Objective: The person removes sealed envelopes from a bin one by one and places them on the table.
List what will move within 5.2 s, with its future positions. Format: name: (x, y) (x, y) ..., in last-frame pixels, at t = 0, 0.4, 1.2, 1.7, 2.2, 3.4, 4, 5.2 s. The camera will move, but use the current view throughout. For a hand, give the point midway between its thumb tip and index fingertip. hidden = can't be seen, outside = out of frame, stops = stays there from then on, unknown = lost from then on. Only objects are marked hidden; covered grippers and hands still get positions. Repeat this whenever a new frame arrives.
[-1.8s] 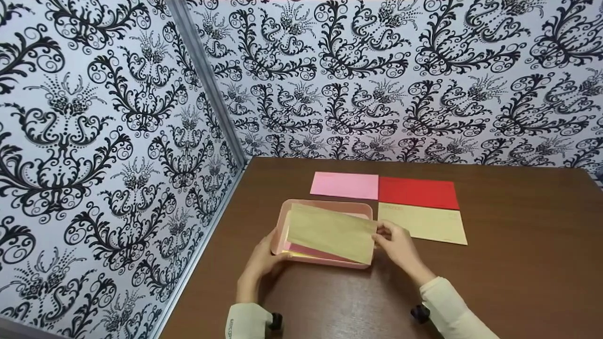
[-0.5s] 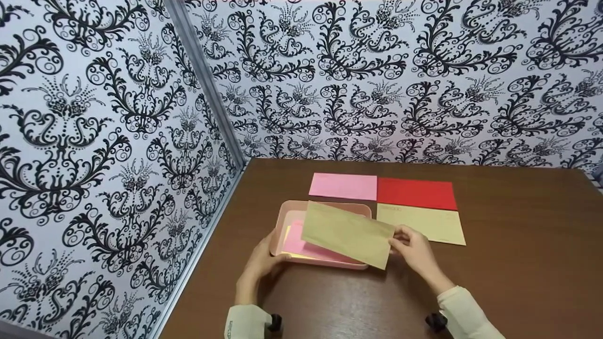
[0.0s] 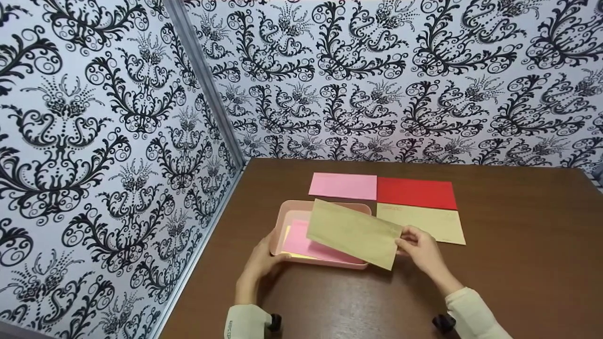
tan envelope: (353, 234) (359, 234) (373, 233) (383, 232) (395, 234) (427, 243) (429, 248) (423, 260)
right hand: (398, 243) (405, 244) (418, 242) (428, 240) (443, 238) (479, 249) (479, 254) (468, 260)

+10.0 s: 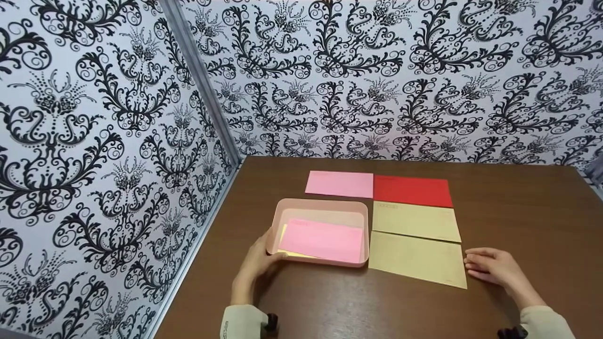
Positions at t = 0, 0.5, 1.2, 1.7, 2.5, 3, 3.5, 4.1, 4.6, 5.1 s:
right hand: (465, 258) (462, 256) (453, 254) (445, 253) (437, 254) (434, 254) (430, 255) (427, 254) (423, 255) (420, 255)

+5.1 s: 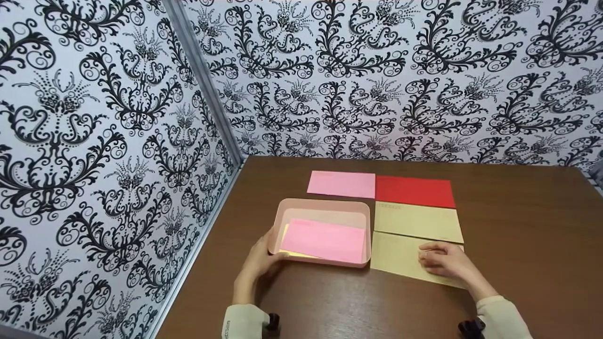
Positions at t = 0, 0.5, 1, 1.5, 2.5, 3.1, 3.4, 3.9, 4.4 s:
right hand: (422, 255) (419, 253) (416, 250) (411, 248) (398, 241) (388, 239) (383, 239) (374, 236) (363, 233)

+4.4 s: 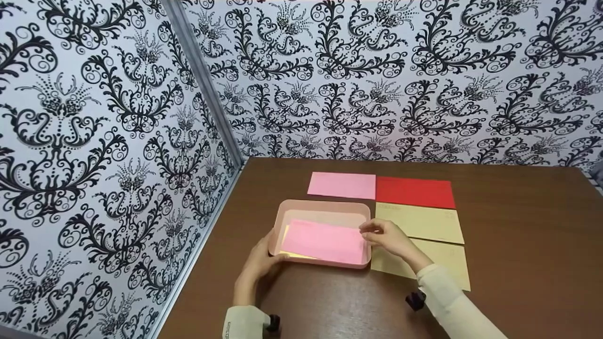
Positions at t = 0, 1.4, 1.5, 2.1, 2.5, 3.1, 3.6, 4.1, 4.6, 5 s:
pink envelope: (324, 241) (323, 242) (323, 242) (321, 242) (320, 242) (319, 241) (318, 240) (321, 239) (328, 233) (338, 228)
right hand: (363, 234) (354, 237) (353, 237) (351, 232) (352, 229) (355, 231) (356, 245) (360, 243) (367, 235) (377, 232)

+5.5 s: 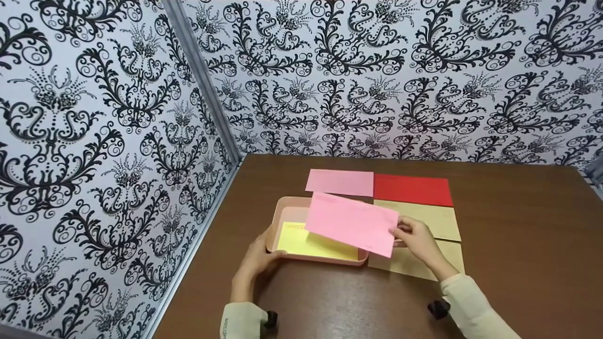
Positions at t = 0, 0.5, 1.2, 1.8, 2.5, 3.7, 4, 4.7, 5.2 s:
pink envelope: (351, 224) (371, 225) (392, 228) (405, 222) (408, 221) (380, 207) (363, 205) (345, 211) (339, 213)
peach plastic bin: (319, 232) (319, 232) (319, 232) (319, 231) (321, 231) (314, 256) (314, 261) stops
left hand: (280, 241) (280, 241) (280, 240) (277, 237) (272, 237) (260, 259) (259, 264) stops
right hand: (393, 232) (413, 234) (436, 240) (444, 235) (448, 235) (419, 217) (399, 211) (377, 211) (373, 212)

